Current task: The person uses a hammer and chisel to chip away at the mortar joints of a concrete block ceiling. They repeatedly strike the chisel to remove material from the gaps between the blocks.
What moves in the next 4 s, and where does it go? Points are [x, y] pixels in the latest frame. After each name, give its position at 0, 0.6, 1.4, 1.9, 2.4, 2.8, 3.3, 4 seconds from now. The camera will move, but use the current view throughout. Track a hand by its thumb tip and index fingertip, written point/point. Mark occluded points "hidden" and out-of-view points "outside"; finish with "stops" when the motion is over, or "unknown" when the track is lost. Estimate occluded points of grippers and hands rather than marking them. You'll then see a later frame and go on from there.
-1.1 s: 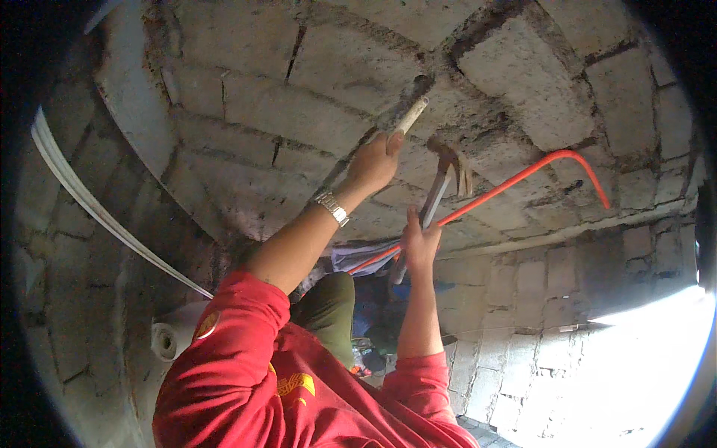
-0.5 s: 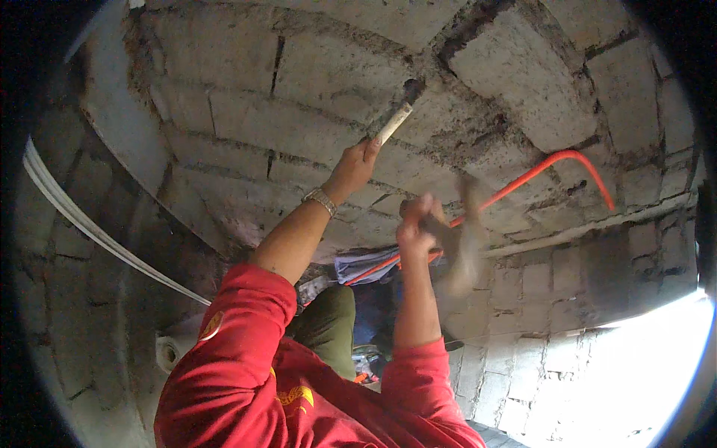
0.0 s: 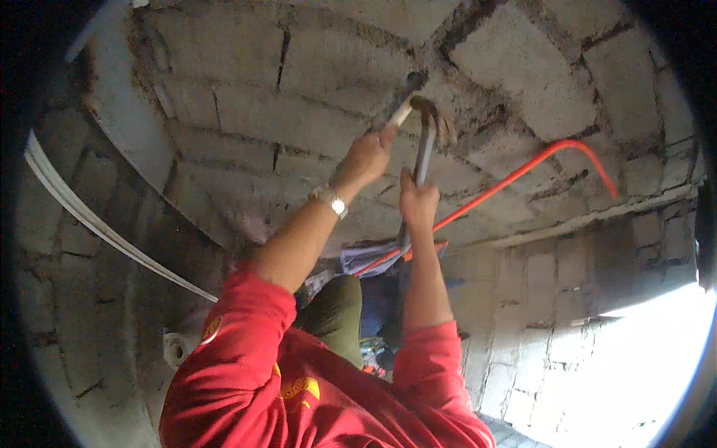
claw hammer with gray handle: [425, 153] [476, 235] [450, 188] [424, 155] [408, 156] [376, 185] [352, 125] [362, 123]
off-white chisel-like rod: [395, 121] [400, 114] [407, 112] [394, 107] [381, 107] [382, 98] [366, 93] [360, 86]
left hand: [393, 128]/[384, 142] [389, 126]/[379, 143] [400, 127]/[390, 141] [381, 122]/[378, 144] [373, 112]/[375, 143] [377, 114]/[366, 128] [360, 104]/[356, 116] [358, 114]/[356, 96]
right hand: [405, 168]/[407, 187] [431, 190]/[427, 204] [419, 194]/[416, 212] [412, 164]/[419, 166] [397, 180]/[404, 181] [381, 215]/[391, 209] [376, 166]/[381, 158] [384, 157]/[387, 149]

